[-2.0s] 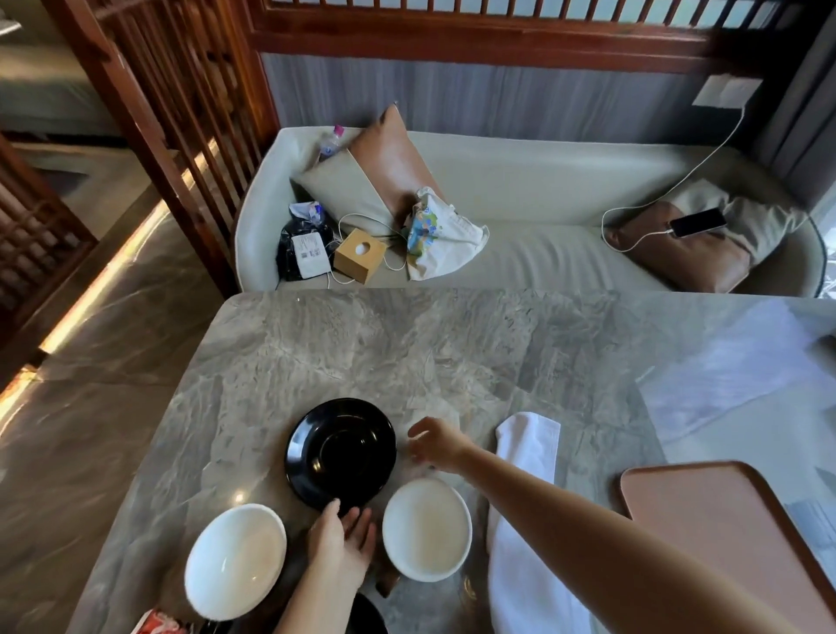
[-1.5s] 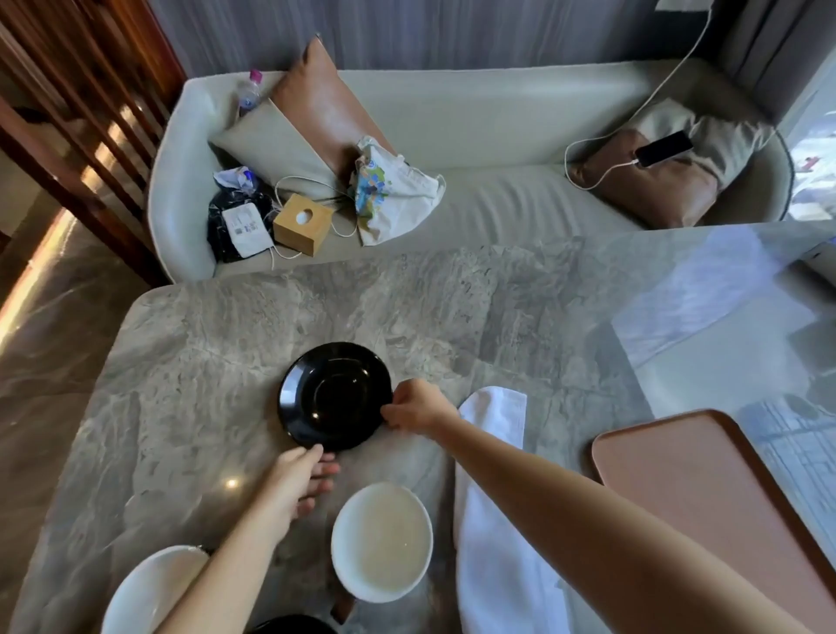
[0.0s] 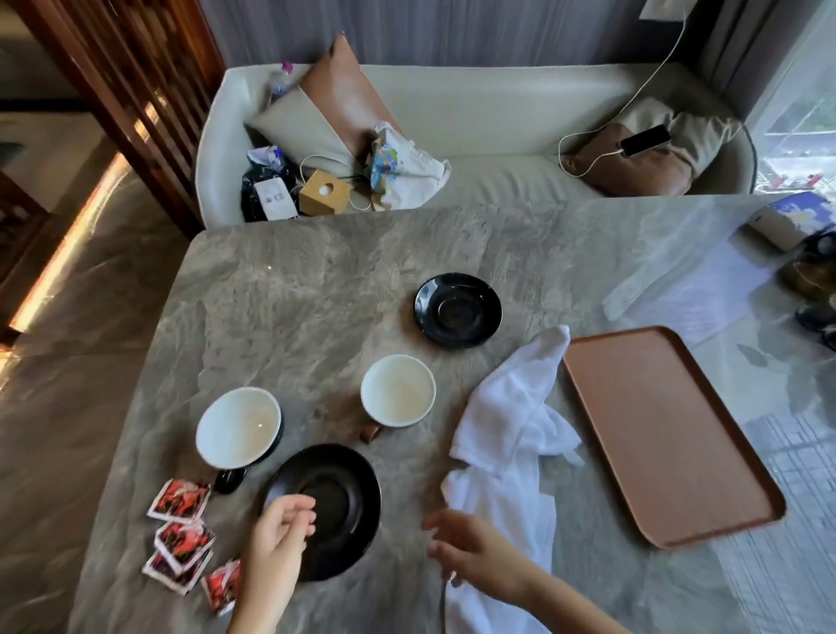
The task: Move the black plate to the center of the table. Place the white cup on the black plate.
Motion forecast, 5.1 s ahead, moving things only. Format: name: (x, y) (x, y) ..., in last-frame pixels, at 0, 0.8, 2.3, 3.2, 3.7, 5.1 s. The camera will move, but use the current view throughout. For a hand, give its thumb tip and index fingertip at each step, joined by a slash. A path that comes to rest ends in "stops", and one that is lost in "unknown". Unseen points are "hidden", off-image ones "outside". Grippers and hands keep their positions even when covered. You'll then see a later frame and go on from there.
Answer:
large matte black plate: (321, 511) (360, 549) (495, 571) (528, 601) stops
brown cup with white interior: (397, 393) (397, 393) (397, 393) (397, 393) (397, 393) (460, 299)
left hand: (304, 514)/(316, 507) (300, 572)/(297, 560) (440, 574)/(432, 571) (470, 592)/(464, 600) (410, 487)/(403, 486) (438, 306)/(416, 320)
right hand: (430, 543)/(424, 532) (416, 577)/(419, 557) (561, 561)/(568, 566) (591, 602)/(591, 599) (500, 469)/(497, 457) (482, 313)/(481, 296)

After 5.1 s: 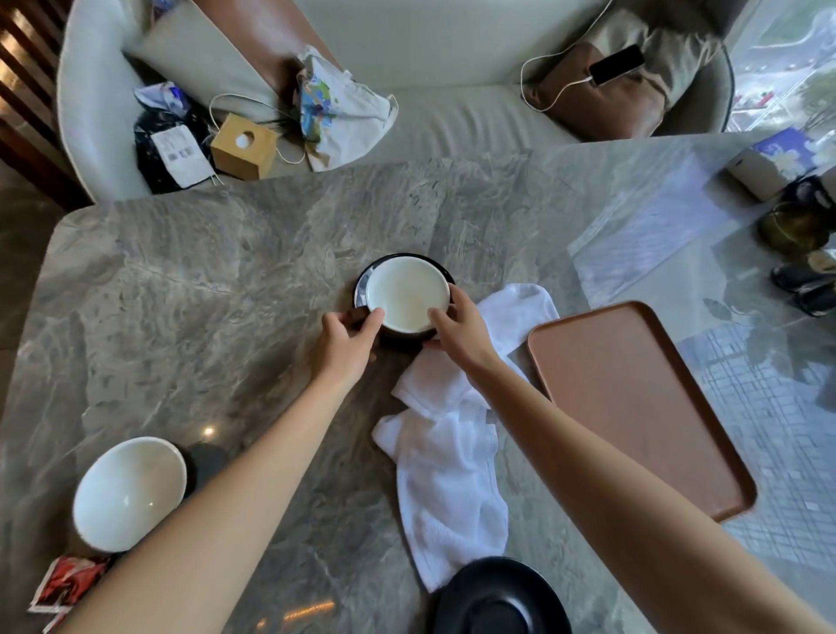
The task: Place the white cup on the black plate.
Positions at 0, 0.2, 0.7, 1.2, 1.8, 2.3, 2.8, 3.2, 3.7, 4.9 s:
large black cup with white interior: (131, 494) (131, 494) (131, 494) (131, 494) (131, 494) (143, 499) (233, 510) (394, 562) outside outside
left hand: (379, 307)/(355, 322) (384, 302)/(361, 318) (383, 301)/(366, 314) (348, 355)/(325, 344) (154, 544)/(168, 527) (129, 547)/(128, 539) (211, 550)/(180, 517) (342, 604)/(353, 564) outside/(465, 632) outside
right hand: (434, 310)/(433, 287) (437, 306)/(434, 282) (429, 299)/(436, 281) (431, 321)/(461, 292) (214, 481)/(218, 443) (184, 511)/(190, 456) (261, 536)/(261, 458) (423, 557)/(413, 512) outside/(518, 602) outside/(534, 607)

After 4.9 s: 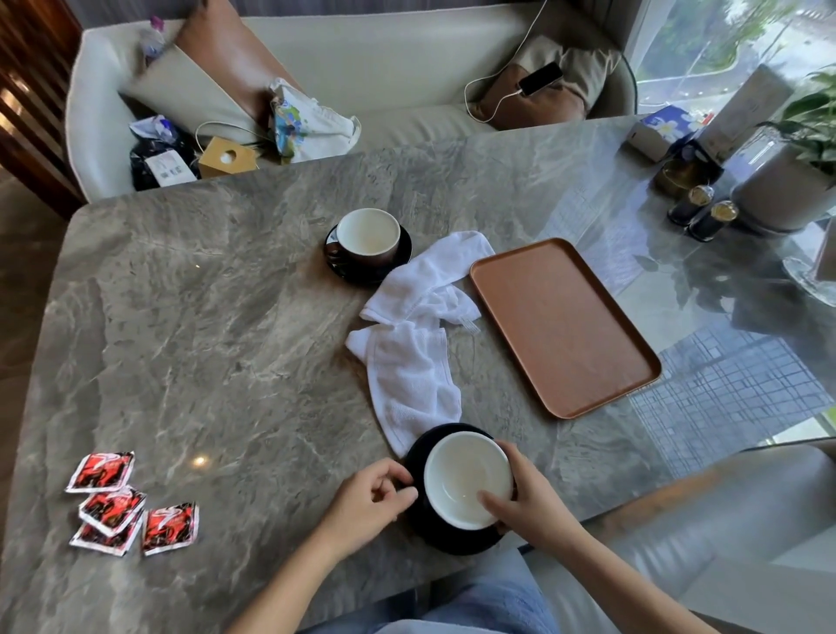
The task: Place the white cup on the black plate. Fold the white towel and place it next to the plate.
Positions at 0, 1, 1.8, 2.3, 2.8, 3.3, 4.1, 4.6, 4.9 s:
white towel: (409, 382) (400, 377) (267, 393) (249, 372) (191, 311) (196, 350) (279, 433) (285, 432) (274, 428)
left hand: (412, 493)/(412, 487) (360, 406)/(370, 398) (132, 369)/(144, 332) (107, 387)/(112, 376) outside (20, 399)/(31, 390) (151, 442)/(155, 440) (159, 436)/(169, 434) (190, 431)/(180, 404)
right hand: (481, 496)/(480, 445) (481, 383)/(482, 364) (354, 379)/(374, 369) (333, 317)/(346, 314) (286, 209)/(290, 219) (325, 282)/(322, 290) (368, 353)/(367, 367) (364, 343)/(364, 357) (322, 381)/(315, 357)

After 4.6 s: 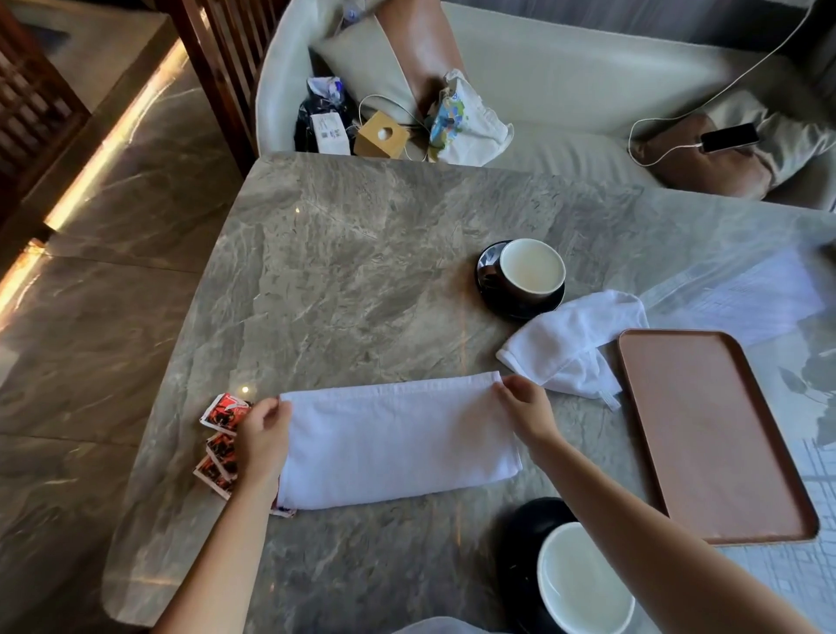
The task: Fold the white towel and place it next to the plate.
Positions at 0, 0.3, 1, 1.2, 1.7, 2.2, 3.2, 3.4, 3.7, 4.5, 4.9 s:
white towel: (396, 441) (395, 438) (396, 440) (396, 440) (396, 440) (399, 437) (398, 436) (399, 436) (395, 434) (394, 433) (391, 419)
left hand: (287, 401)/(294, 402) (325, 414)/(322, 384) (385, 450)/(373, 411) (365, 441)/(344, 406) (353, 435)/(332, 405) (365, 455)/(346, 409) (380, 463)/(370, 402) (380, 463)/(371, 405) (379, 537)/(377, 524) (370, 546)/(373, 540) (356, 519)/(356, 518)
right hand: (497, 380)/(491, 394) (451, 407)/(449, 379) (394, 453)/(394, 403) (423, 434)/(427, 385) (442, 424)/(444, 381) (442, 423)/(441, 377) (416, 425)/(407, 374) (418, 425)/(409, 377) (428, 489)/(418, 492) (468, 505)/(453, 510) (457, 497)/(437, 482)

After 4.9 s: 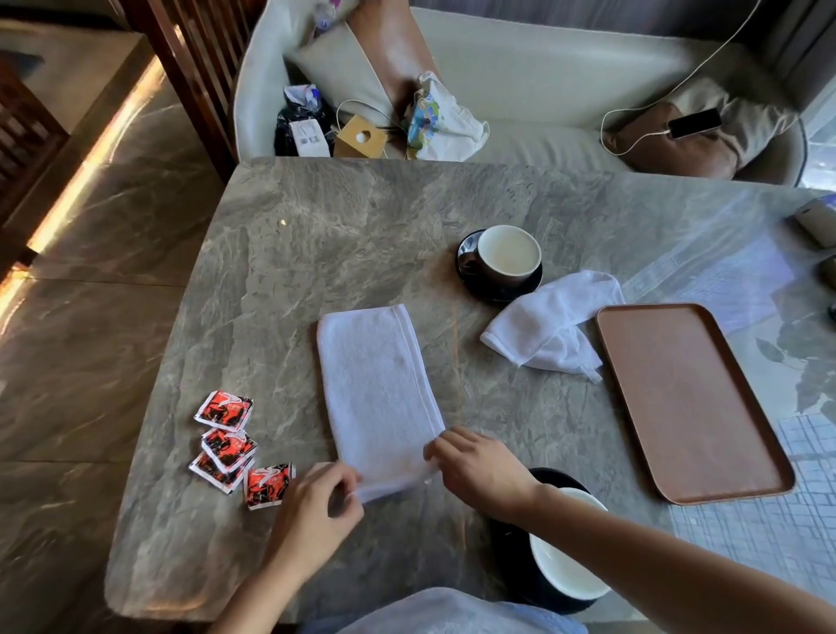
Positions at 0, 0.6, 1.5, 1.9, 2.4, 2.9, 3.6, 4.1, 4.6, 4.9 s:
white towel: (380, 403) (390, 437) (393, 428) (392, 425) (392, 425) (392, 425) (391, 422) (404, 451) (406, 461) (405, 462)
left hand: (352, 500)/(351, 499) (329, 434)/(335, 430) (356, 408)/(344, 379) (383, 439)/(379, 396) (387, 442)/(364, 399) (387, 445)/(365, 397) (366, 510)/(366, 465) (387, 478)/(387, 484) (379, 479)/(389, 488) (375, 478)/(364, 481)
right hand: (448, 472)/(429, 459) (433, 418)/(421, 417) (426, 396)/(432, 364) (388, 427)/(382, 385) (401, 433)/(409, 385) (400, 437)/(400, 387) (430, 457)/(422, 444) (439, 409)/(446, 391) (406, 397)/(409, 395) (406, 396)/(415, 395)

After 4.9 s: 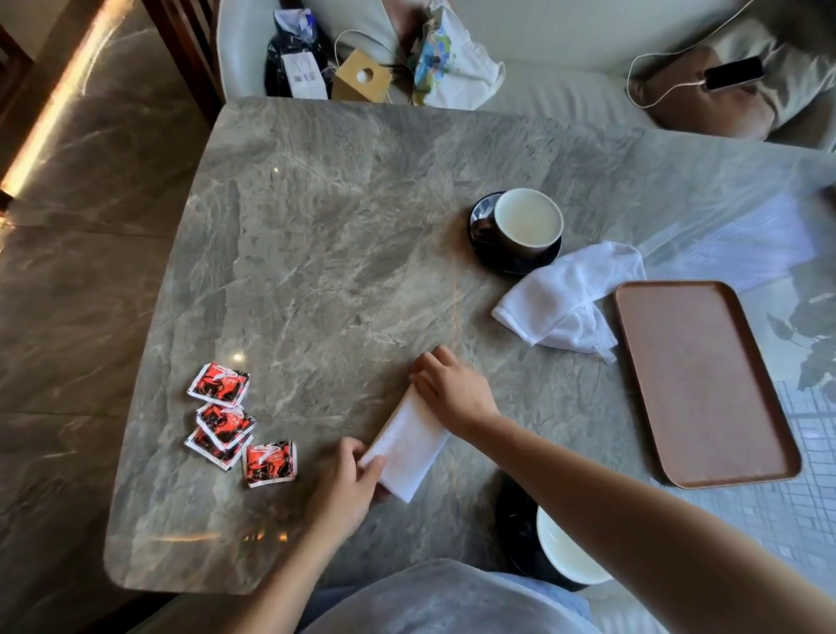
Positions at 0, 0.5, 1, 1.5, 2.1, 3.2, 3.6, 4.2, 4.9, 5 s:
white towel: (409, 441) (410, 441) (418, 439) (420, 439) (399, 434) (411, 432) (418, 420) (392, 416) (586, 425) (618, 423)
left hand: (378, 457)/(367, 459) (383, 455)/(364, 453) (369, 483)/(349, 473) (378, 466)/(383, 469) (366, 455)/(360, 455) (426, 481)/(415, 410) (428, 450)/(412, 404) (407, 413)/(385, 403) (606, 426)/(595, 394) (636, 424)/(627, 392)
right hand: (412, 374)/(420, 371) (407, 373)/(404, 342) (448, 369)/(449, 346) (429, 391)/(438, 380) (405, 369)/(417, 359) (403, 369)/(391, 338) (481, 389)/(474, 389) (417, 387)/(399, 384) (611, 405)/(593, 399) (646, 414)/(633, 401)

